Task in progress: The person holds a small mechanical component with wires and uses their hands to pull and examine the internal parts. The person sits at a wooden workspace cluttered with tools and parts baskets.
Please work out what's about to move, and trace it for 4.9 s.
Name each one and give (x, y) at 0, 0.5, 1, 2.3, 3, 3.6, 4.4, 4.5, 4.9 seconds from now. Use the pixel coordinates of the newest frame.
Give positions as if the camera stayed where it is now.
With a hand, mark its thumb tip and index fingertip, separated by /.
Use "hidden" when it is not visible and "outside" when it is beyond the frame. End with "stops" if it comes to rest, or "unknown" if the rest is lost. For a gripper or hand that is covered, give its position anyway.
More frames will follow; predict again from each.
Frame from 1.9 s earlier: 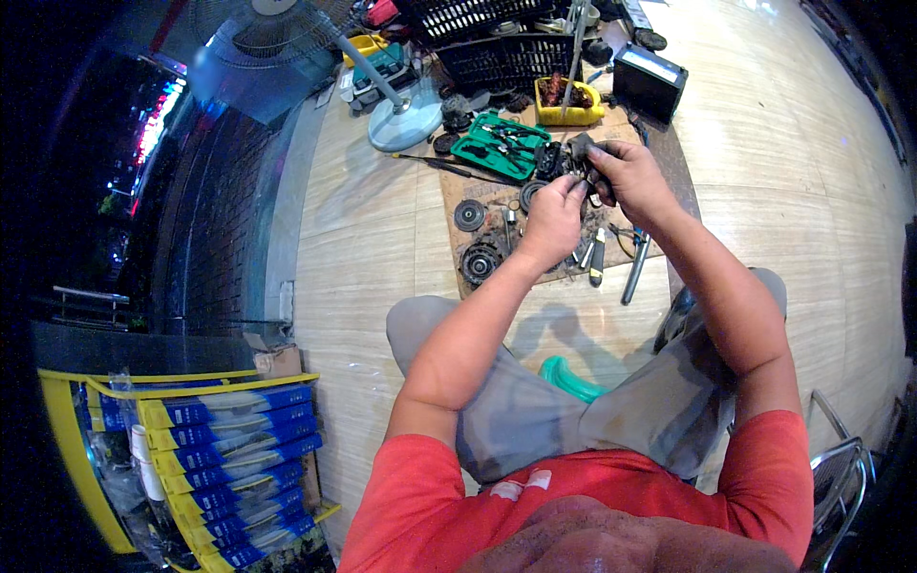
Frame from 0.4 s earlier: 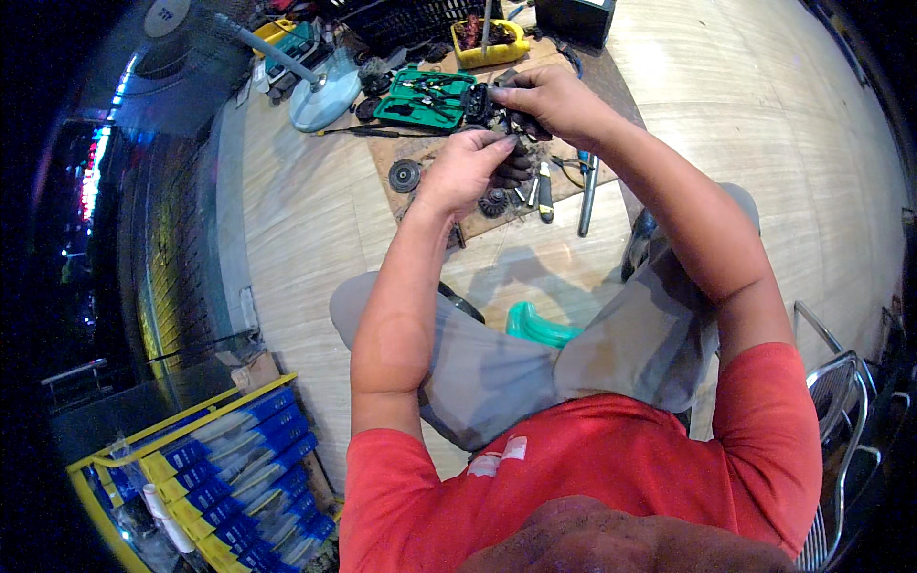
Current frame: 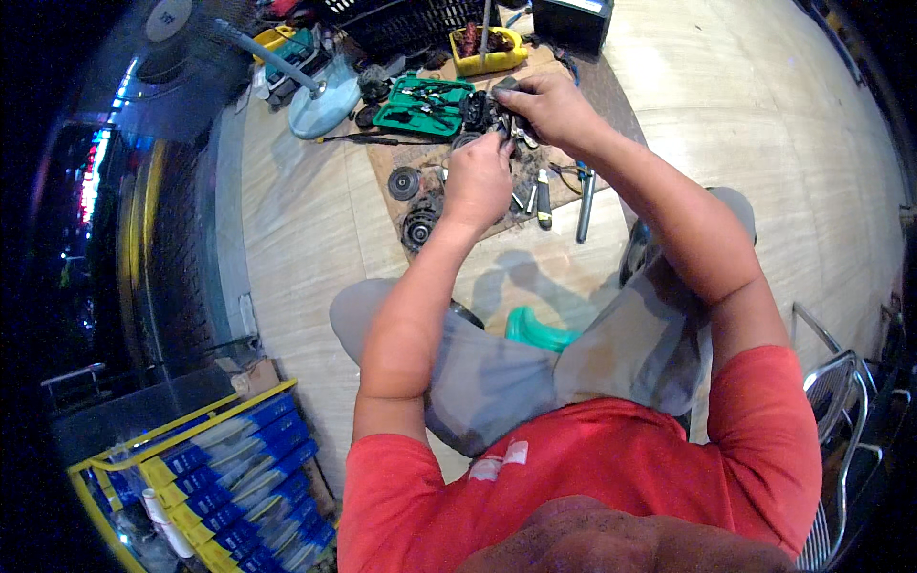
small dark mechanical component with wires: (506, 123) (508, 124) (511, 131) (521, 119) (516, 121) (509, 124) (498, 118) (478, 120) (467, 136)
left hand: (513, 146)/(506, 143) (509, 140)/(513, 148) (514, 149)/(509, 149) (512, 134)/(517, 138) (517, 136)/(518, 136) (507, 146)/(499, 151) (483, 119)/(497, 119) (455, 112)/(470, 109) (449, 118)/(464, 110)
right hand: (498, 97)/(502, 104) (499, 90)/(500, 111) (501, 99)/(508, 115) (507, 96)/(507, 108) (508, 100)/(506, 105) (503, 98)/(503, 110) (498, 92)/(487, 110) (496, 100)/(480, 119) (474, 143)/(467, 143)

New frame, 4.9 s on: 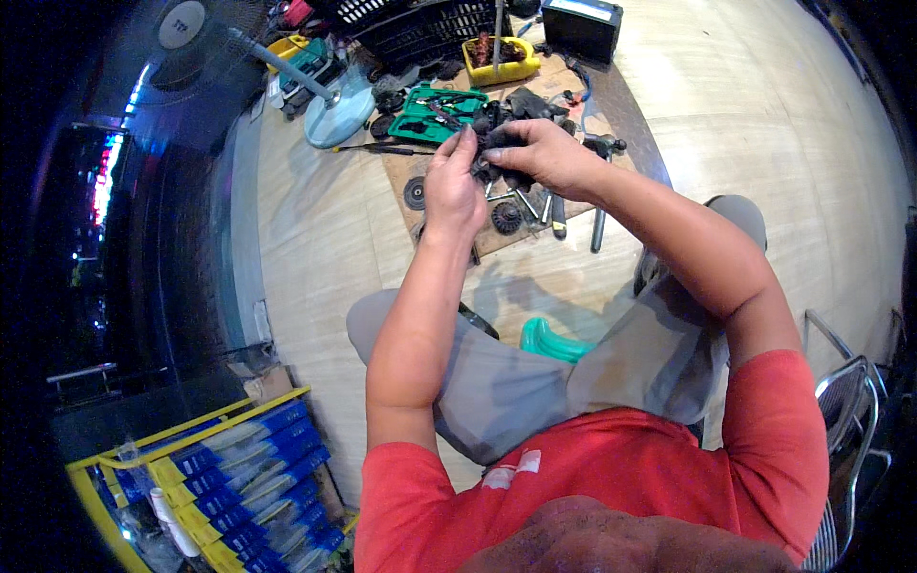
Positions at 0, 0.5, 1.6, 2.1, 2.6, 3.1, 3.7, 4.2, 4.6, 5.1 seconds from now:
small dark mechanical component with wires: (483, 148) (489, 138) (491, 146) (515, 148) (488, 144) (495, 144) (501, 143) stops
left hand: (464, 130)/(479, 122) (478, 132)/(484, 125) (480, 149)/(477, 147) (498, 173)/(498, 171) (481, 144)/(478, 145) (489, 147)/(495, 152) (498, 146)/(500, 147) (499, 156)/(491, 152) (502, 152)/(497, 157) (506, 152)/(500, 152)
right hand: (489, 155)/(483, 154) (496, 145)/(496, 154) (506, 154)/(507, 154) (526, 162)/(533, 152) (501, 150)/(506, 143) (507, 151)/(502, 143) (513, 145)/(513, 140) stops

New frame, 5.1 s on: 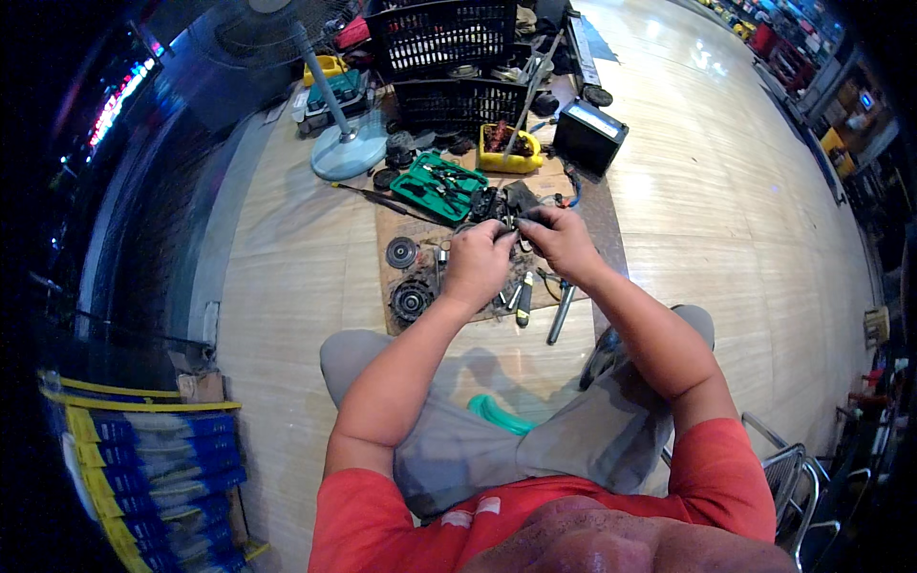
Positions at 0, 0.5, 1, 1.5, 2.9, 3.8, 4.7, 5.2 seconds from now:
small dark mechanical component with wires: (514, 226) (518, 222) (535, 222) (527, 218) stops
left hand: (511, 235)/(505, 234) (512, 233)/(504, 226) (526, 233)/(527, 238) (520, 233)/(512, 230) stops
right hand: (520, 226)/(519, 228) (529, 213)/(532, 223) (539, 210)/(533, 212) (536, 210)/(531, 212) (534, 214)/(531, 215) stops

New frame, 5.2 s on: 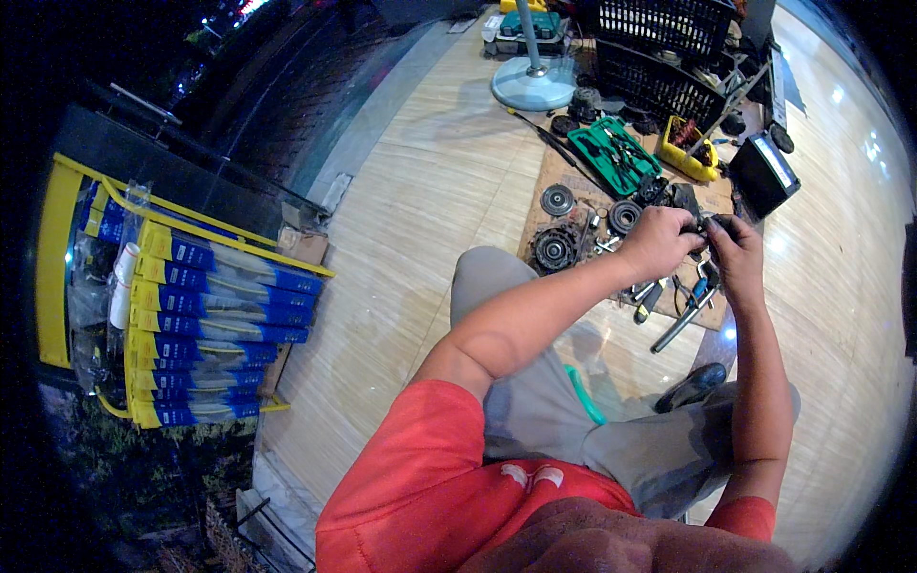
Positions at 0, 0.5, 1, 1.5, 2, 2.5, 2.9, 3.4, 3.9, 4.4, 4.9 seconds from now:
left hand: (700, 239)/(693, 233) (704, 240)/(702, 244) (703, 242)/(700, 244) (702, 241)/(694, 239) (705, 243)/(701, 241) (705, 241)/(703, 240) (701, 239)/(693, 231) (704, 241)/(701, 240) (704, 236)/(703, 241) (695, 237)/(688, 232) (708, 242)/(708, 250)

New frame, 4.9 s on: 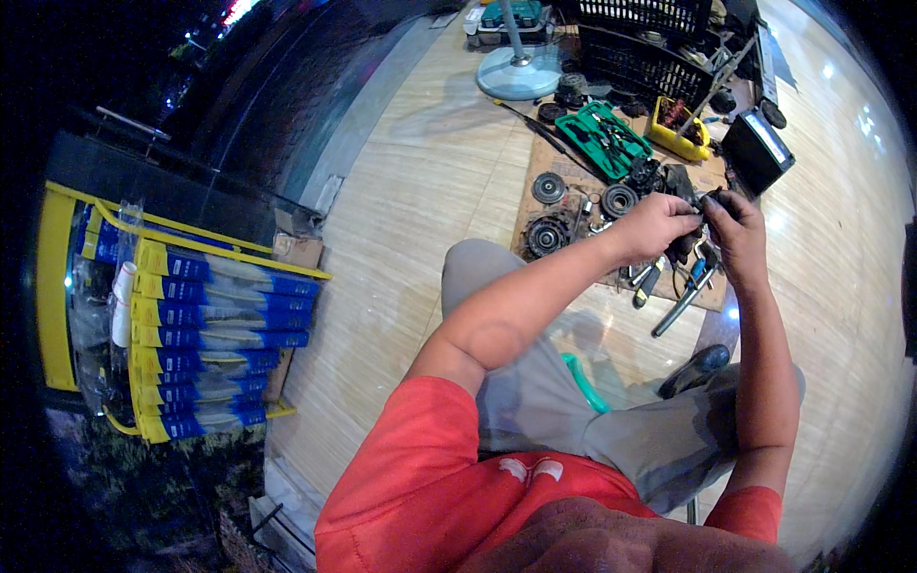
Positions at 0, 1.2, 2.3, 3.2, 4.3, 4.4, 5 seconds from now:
small dark mechanical component with wires: (702, 208) (702, 206) (689, 210) (687, 206) (685, 209) (686, 210) (677, 213)
left hand: (701, 222)/(702, 230) (697, 221)/(696, 222) (684, 213)/(680, 219) (679, 201)/(689, 210) (684, 219)/(689, 227) (684, 219)/(689, 227) (673, 227)/(666, 221)
right hand: (708, 203)/(704, 204) (708, 205)/(703, 205) (698, 208)/(705, 193) (695, 211)/(693, 213) stops

